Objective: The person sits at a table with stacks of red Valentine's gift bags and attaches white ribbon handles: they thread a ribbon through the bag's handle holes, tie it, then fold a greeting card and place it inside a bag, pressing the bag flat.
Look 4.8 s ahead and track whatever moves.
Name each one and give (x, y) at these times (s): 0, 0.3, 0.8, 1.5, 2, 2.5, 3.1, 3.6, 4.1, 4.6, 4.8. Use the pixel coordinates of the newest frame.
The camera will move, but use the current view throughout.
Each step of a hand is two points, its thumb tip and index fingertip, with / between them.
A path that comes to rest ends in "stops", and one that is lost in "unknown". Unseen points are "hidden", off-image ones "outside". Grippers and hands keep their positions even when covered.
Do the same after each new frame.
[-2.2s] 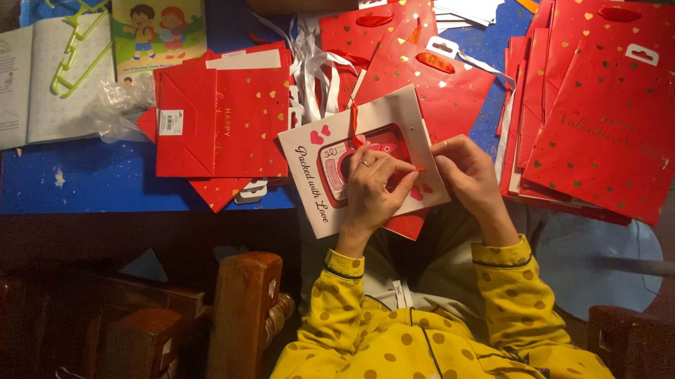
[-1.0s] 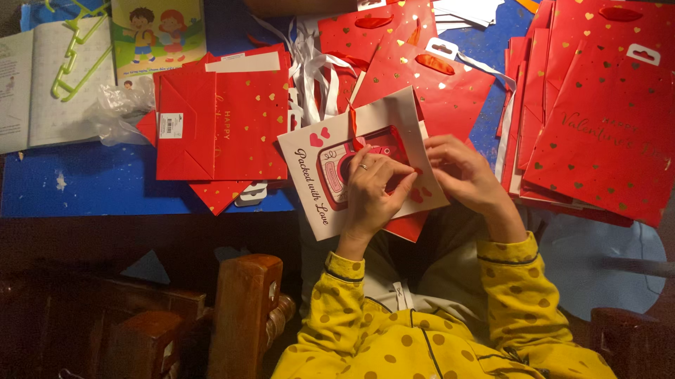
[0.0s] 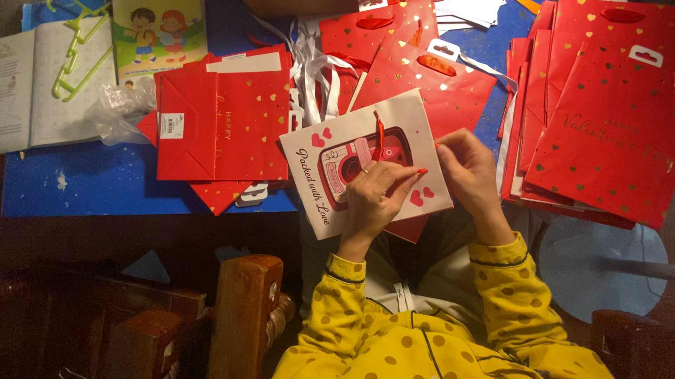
red ribbon handle: (380, 153) (420, 172) (424, 171) (424, 172) (425, 171) (423, 172) (426, 175) (442, 159) (420, 181) (420, 181) (427, 179)
left hand: (417, 176)/(415, 167) (416, 176)/(414, 168) (421, 175)/(417, 168) (415, 175)/(414, 166) (415, 175)/(416, 169) (415, 175)/(414, 167) (424, 181)/(416, 167) (423, 179)/(416, 170) (430, 190)/(418, 172) (427, 187)/(417, 175) (426, 186)/(417, 176)
right hand: (436, 150)/(433, 146) (437, 176)/(428, 161) (461, 142)/(449, 136) (444, 169)/(436, 156) (446, 150)/(445, 147) (438, 177)/(429, 164) (442, 169)/(438, 145) (456, 146)/(451, 143) (439, 177)/(430, 167) (435, 179)/(428, 175) (437, 169)/(431, 169)

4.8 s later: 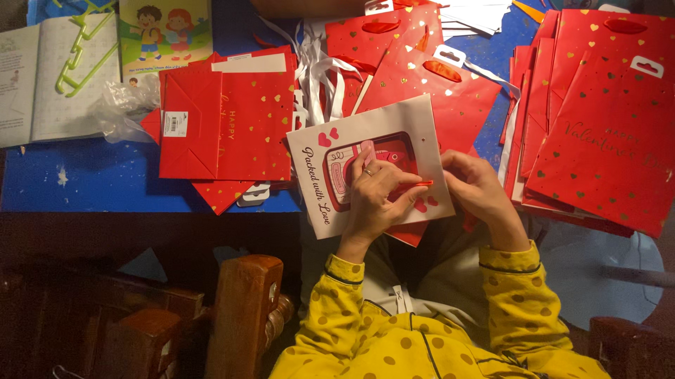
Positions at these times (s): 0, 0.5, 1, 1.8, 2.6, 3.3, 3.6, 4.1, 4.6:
red ribbon handle: (427, 183) (420, 190) (424, 186) (426, 186) (430, 190) (440, 179) (445, 175) (452, 167) hidden
left hand: (426, 190)/(417, 180) (424, 192)/(418, 180) (430, 198)/(421, 181) (426, 193)/(419, 187) (424, 192)/(418, 186) (426, 189)/(415, 188) (429, 193)/(417, 191) (437, 190)/(419, 180) (439, 191)/(448, 178)
right hand: (438, 174)/(431, 173) (437, 178)/(431, 174) (438, 186)/(430, 170) (440, 188)/(435, 172) (438, 185)/(433, 181) (442, 189)/(432, 180) (438, 187)/(430, 181) (466, 149)/(462, 146) (442, 180)/(442, 158)

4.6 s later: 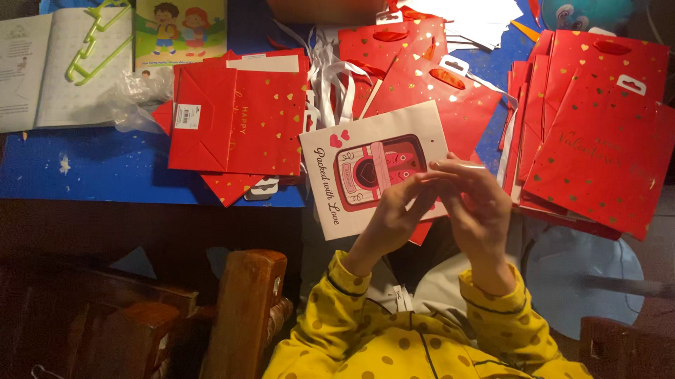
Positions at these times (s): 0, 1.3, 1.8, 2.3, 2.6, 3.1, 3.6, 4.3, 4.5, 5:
white and red "Packed with Love" gift bag: (377, 169) (375, 152) (441, 127) (400, 150) (396, 143) (385, 144) (373, 146) (378, 145) stops
red ribbon handle: hidden hidden hidden (464, 165) (449, 160) (440, 157) (434, 158) (427, 159) (420, 159) (417, 155)
left hand: (437, 196)/(446, 184) (385, 148)/(372, 119) (361, 133)/(343, 106) outside/(596, 361) outside (445, 159)/(439, 143) (426, 156)/(418, 150) (419, 161)/(413, 159) (412, 161)/(409, 160) (431, 161)/(424, 141)
right hand: (440, 185)/(441, 164) (438, 167)/(452, 136) (500, 164)/(527, 136) (466, 181)/(460, 175) (469, 174)/(456, 157) (449, 160)/(447, 146) (434, 165)/(433, 139) (442, 163)/(438, 176) (437, 161)/(439, 161) (437, 161)/(436, 158)

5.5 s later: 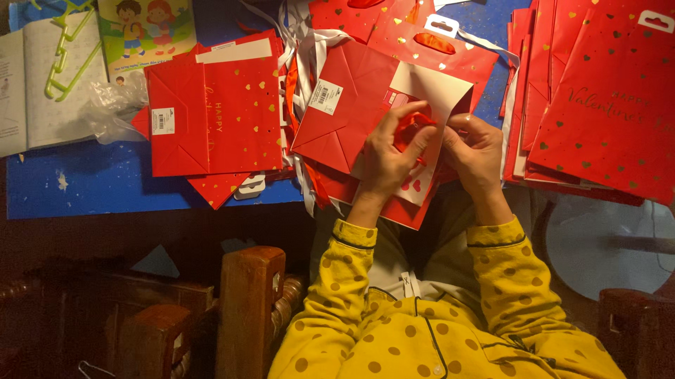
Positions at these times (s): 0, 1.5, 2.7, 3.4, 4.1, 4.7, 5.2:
red ribbon handle: (413, 124) (407, 134) (398, 141) (403, 151) (418, 176) (403, 151) (425, 141)
left hand: (427, 128)/(419, 112) (434, 126)/(428, 111) (425, 123)/(421, 112) (428, 125)/(424, 119) (416, 159)/(409, 126) (398, 140)/(388, 122) (428, 153)/(421, 123)
right hand: (441, 128)/(442, 130) (442, 129)/(440, 132) (444, 131)/(445, 124) (444, 128)/(446, 130) (446, 128)/(443, 125) (430, 160)/(429, 130) (434, 148)/(437, 134)

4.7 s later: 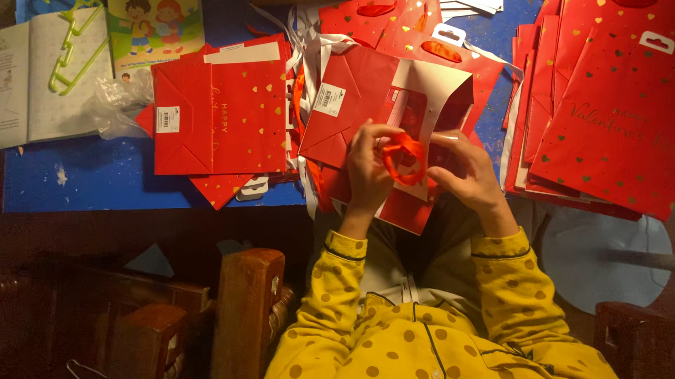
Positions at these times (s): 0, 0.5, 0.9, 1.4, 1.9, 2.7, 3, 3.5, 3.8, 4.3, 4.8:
red ribbon handle: (404, 158) (427, 149) (428, 153) (415, 175) (426, 152) (435, 150) (450, 145) (439, 150) (454, 137) (451, 144) (449, 146)
left hand: (400, 147)/(390, 129) (430, 161)/(423, 131) (430, 157)/(421, 151) (415, 159)/(414, 154) (426, 156)/(424, 146) (435, 160)/(431, 141) (431, 159)/(429, 145) (449, 175)/(436, 137) (437, 166)/(430, 139) (434, 164)/(428, 144) (433, 164)/(425, 145)
right hand: (430, 168)/(430, 138) (434, 156)/(438, 142) (449, 147)/(446, 140) (430, 161)/(431, 151) (442, 150)/(442, 135) (448, 141)/(454, 118) (441, 150)/(444, 135) (450, 136)/(452, 124) (443, 141)/(444, 137) (439, 149)/(440, 136) (440, 152)/(438, 144)

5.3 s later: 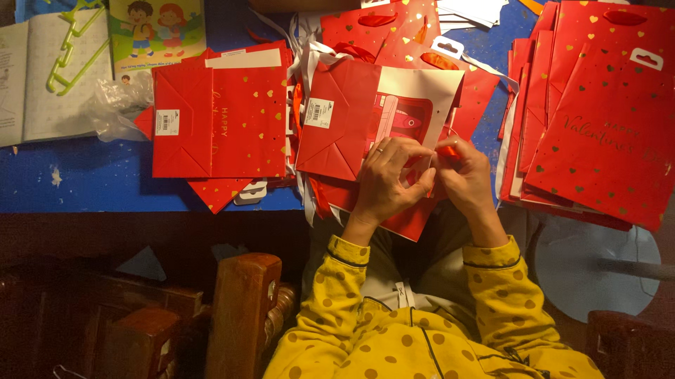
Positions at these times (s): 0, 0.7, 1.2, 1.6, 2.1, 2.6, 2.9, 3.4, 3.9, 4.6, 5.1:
red ribbon handle: (447, 153) (448, 159) (451, 160) (450, 160) (451, 162) (450, 162) (449, 163) (450, 163) (450, 164) (442, 173) (338, 145)
left hand: (432, 170)/(425, 151) (434, 171)/(426, 149) (422, 165)/(426, 149) (425, 159)/(423, 150) (426, 159)/(423, 150) (425, 160)/(424, 150) (426, 158)/(423, 145) (428, 155)/(420, 149) (431, 159)/(422, 153) (442, 169)/(435, 149) (270, 180)/(279, 170)
right hand: (434, 155)/(437, 152) (433, 156)/(436, 151) (436, 155)/(435, 148) (436, 158)/(437, 152) (439, 158)/(438, 153) (435, 160)/(436, 151) (430, 158)/(434, 153) (435, 157)/(436, 152) (438, 161)/(438, 152) (439, 168)/(442, 158) (414, 127)/(409, 124)

